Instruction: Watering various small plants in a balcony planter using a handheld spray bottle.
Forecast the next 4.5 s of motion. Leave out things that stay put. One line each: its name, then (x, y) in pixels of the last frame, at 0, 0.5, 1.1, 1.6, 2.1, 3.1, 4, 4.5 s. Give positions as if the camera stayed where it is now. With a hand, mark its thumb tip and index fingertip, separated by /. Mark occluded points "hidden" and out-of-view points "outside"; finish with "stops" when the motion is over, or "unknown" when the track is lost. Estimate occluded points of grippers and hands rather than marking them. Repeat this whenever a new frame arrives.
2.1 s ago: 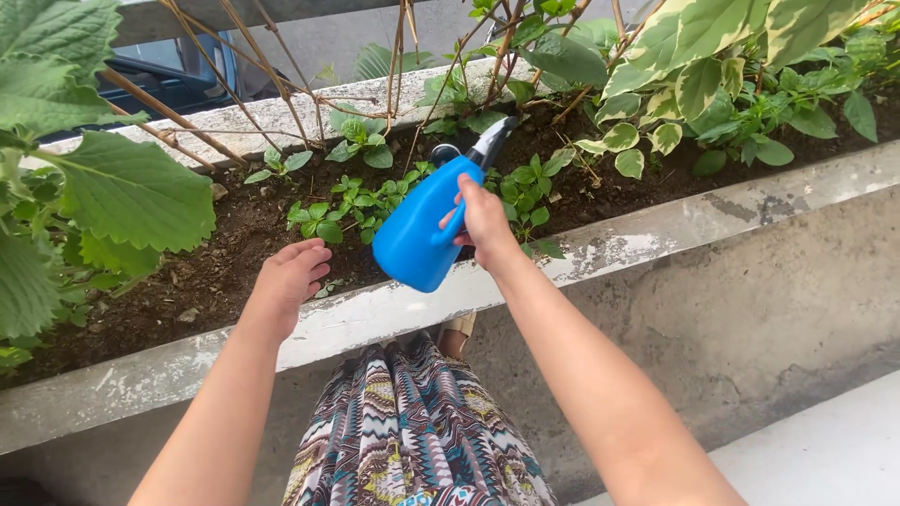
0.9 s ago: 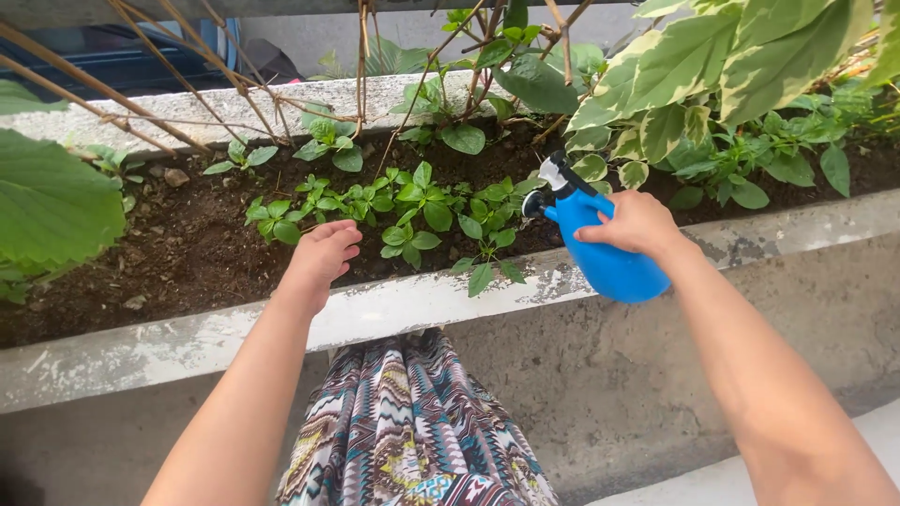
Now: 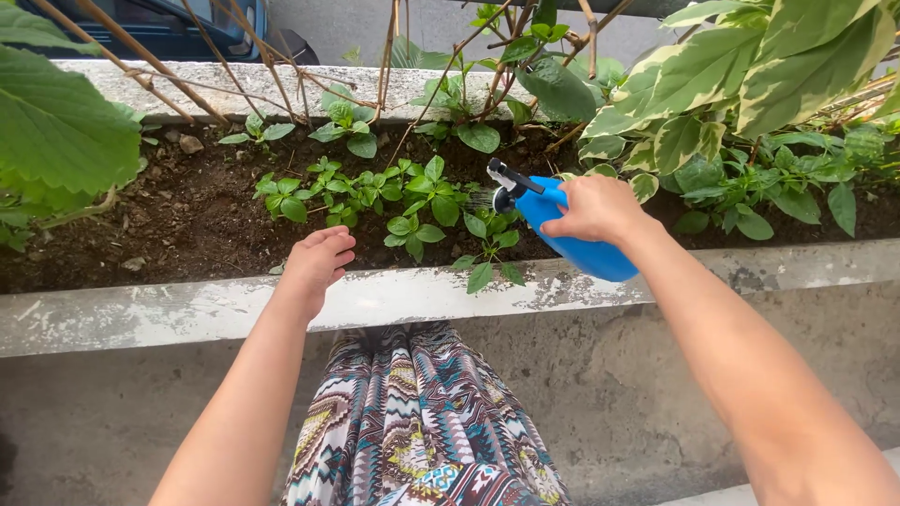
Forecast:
blue spray bottle with watering spout: (574, 229) (545, 229) (554, 259) (580, 290) (629, 283) (630, 258) (672, 232) (645, 242)
left hand: (346, 237)/(347, 229) (321, 247)/(325, 238) (310, 273)/(315, 261) (342, 289)/(345, 276) (393, 307)/(391, 293) (428, 307)/(422, 292) (415, 302)/(408, 290) (412, 303)/(407, 290)
right hand: (548, 234)/(572, 219) (518, 238)/(545, 221) (525, 263)/(555, 248) (556, 296)/(583, 280) (594, 304)/(613, 283) (591, 262)/(609, 245) (641, 225)/(672, 210) (614, 238)/(639, 219)

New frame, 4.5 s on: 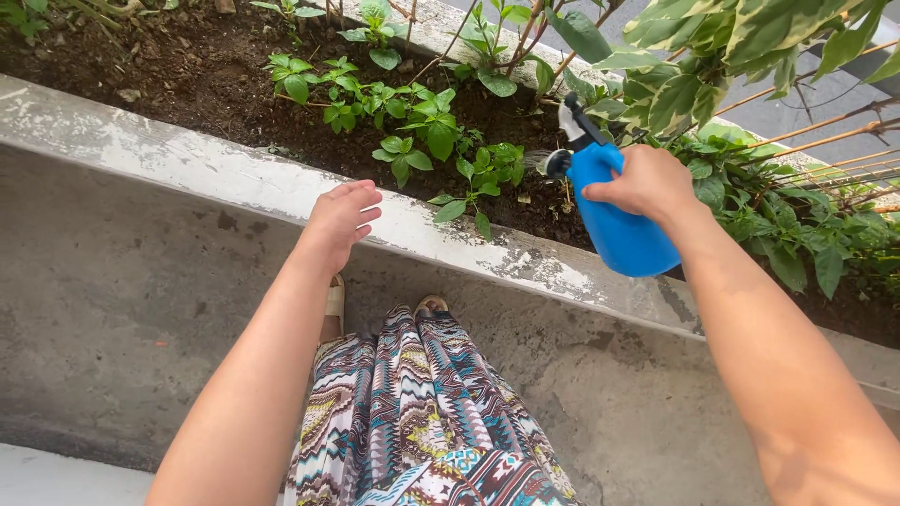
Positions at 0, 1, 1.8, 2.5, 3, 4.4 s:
blue spray bottle with watering spout: (619, 211) (483, 176) (362, 121) (361, 100) (455, 126) (280, 69)
left hand: (372, 189)/(374, 185) (244, 170)/(255, 165) (147, 144)/(171, 140) (163, 113)/(186, 113) (175, 108)/(196, 107) (57, 94)/(88, 91)
right hand: (590, 197)/(620, 188) (447, 173)/(480, 153) (324, 112)/(362, 95) (317, 83)/(358, 68) (420, 110)/(457, 97) (247, 67)/(287, 50)

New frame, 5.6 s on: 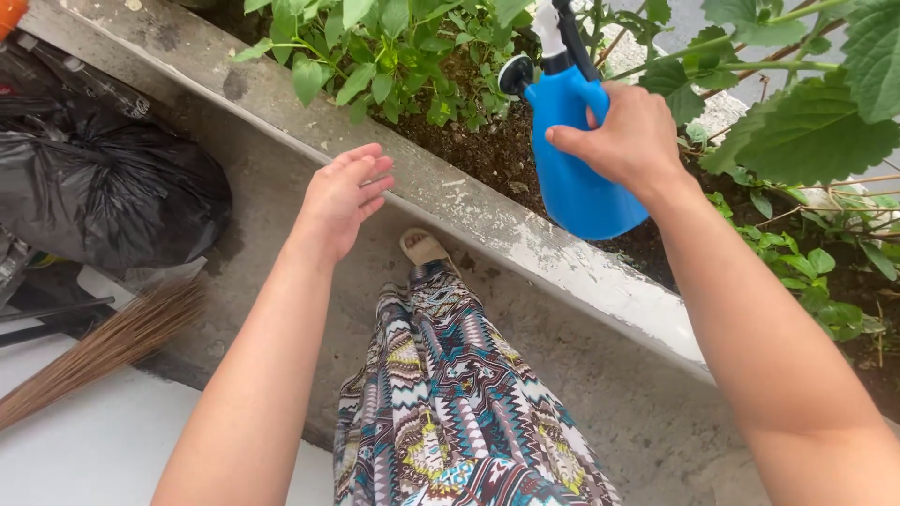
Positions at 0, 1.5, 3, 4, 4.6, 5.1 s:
blue spray bottle with watering spout: (582, 155) outside outside outside outside outside
left hand: (368, 158)/(379, 148) outside outside (113, 1)/outside outside outside
right hand: (557, 137)/(599, 133) outside outside outside outside outside

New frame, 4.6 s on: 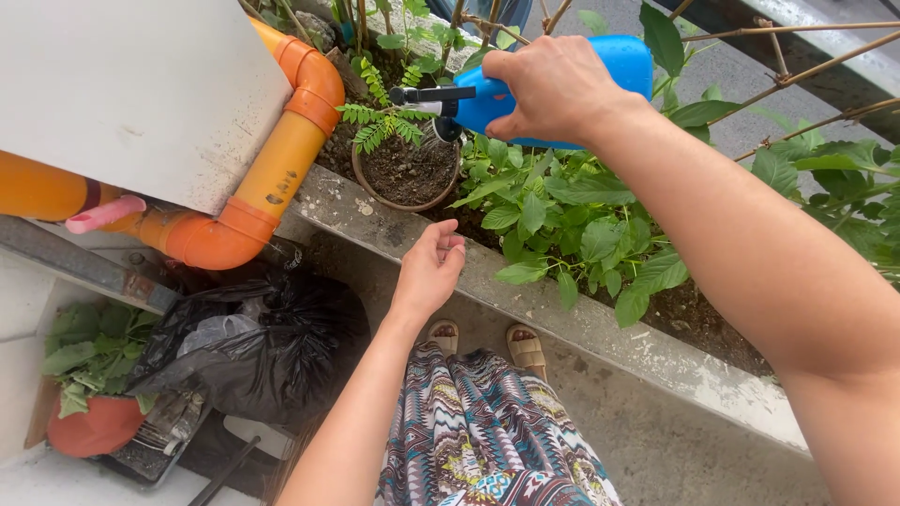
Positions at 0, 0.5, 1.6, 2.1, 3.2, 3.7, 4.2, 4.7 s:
blue spray bottle with watering spout: (548, 93) (568, 88) (518, 36) (500, 5) (505, 1) (542, 19) outside (520, 2)
left hand: (460, 247)/(453, 222) (479, 228)/(472, 209) (349, 190)/(349, 183) (332, 178)/(334, 173) (324, 141)/(327, 137) (344, 129)/(348, 125) (332, 128)/(337, 124) (330, 125)/(337, 120)
right hand: (496, 130)/(508, 84) (511, 129)/(523, 78) (457, 34)/outside (436, 2)/outside (445, 3)/outside (478, 26)/outside outside (456, 7)/outside

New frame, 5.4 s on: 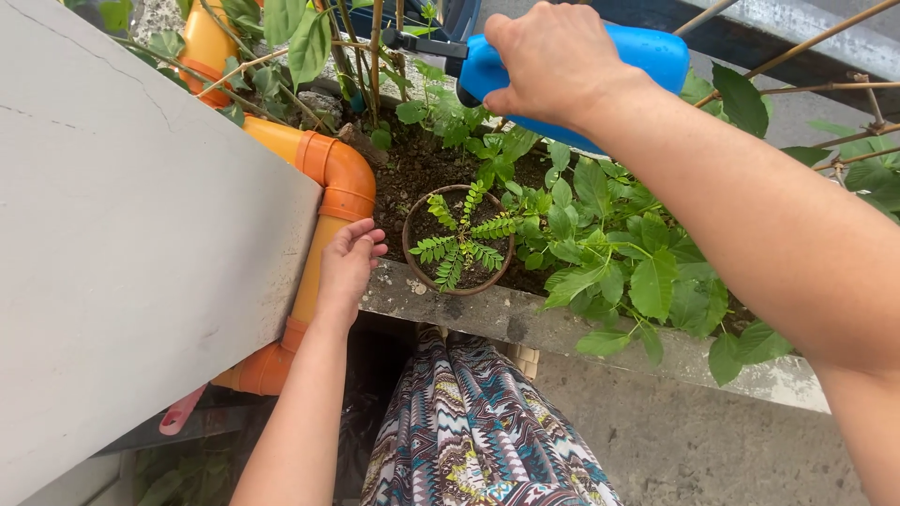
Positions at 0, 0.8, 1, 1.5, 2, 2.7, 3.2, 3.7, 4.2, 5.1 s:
blue spray bottle with watering spout: (571, 83) (581, 83) (595, 86) (628, 97) (629, 106) (565, 109) (511, 121) (472, 149) (476, 153) (512, 140)
left hand: (368, 236)/(373, 222) (374, 236)/(377, 221) (376, 233)/(380, 219) (382, 236)/(387, 221) (382, 238)/(388, 223) (358, 243)/(364, 227) (337, 260)/(344, 246) (327, 292)/(333, 272) (332, 289)/(336, 270) (337, 287)/(340, 268)
right hand: (491, 102)/(514, 50) (502, 101)/(523, 49) (514, 106)/(537, 55) (547, 118)/(571, 68) (546, 134)/(562, 80) (493, 136)/(505, 87) (442, 187)/(444, 137) (424, 227)/(414, 182) (433, 238)/(412, 200) (458, 217)/(447, 174)

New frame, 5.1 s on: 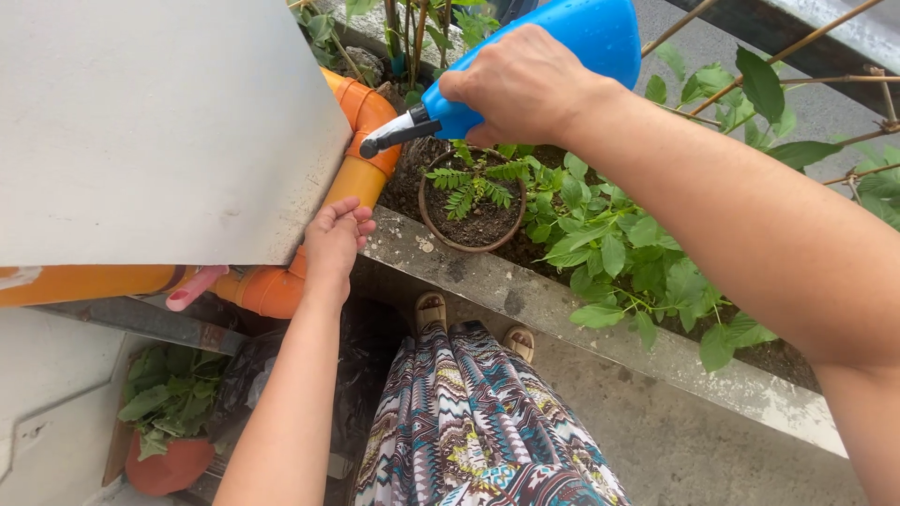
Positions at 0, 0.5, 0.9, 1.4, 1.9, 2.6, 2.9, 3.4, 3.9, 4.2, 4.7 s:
blue spray bottle with watering spout: (537, 72) (601, 71) (571, 127) (463, 127) (349, 128) (335, 138) (334, 151) (337, 154) (334, 137) (330, 134) (345, 134)
left hand: (353, 214)/(358, 200) (384, 183)/(393, 166) (473, 102)/(484, 94) (451, 125)/(454, 54) (358, 74)/(348, 41) (343, 82)/(334, 58) (329, 74)/(322, 41) (335, 93)/(329, 61) (342, 81)/(341, 52) (345, 81)/(346, 49) (360, 84)/(360, 51)
right hand: (477, 143)/(473, 98) (525, 127)/(539, 78) (539, 70)/(566, 76) (465, 36)/(453, 57) (559, 91)/(549, 106) (605, 220)/(593, 200) (598, 211)/(585, 194) (555, 203)/(552, 189) (542, 198)/(539, 188) (539, 191)/(535, 185) (530, 178)/(526, 174)

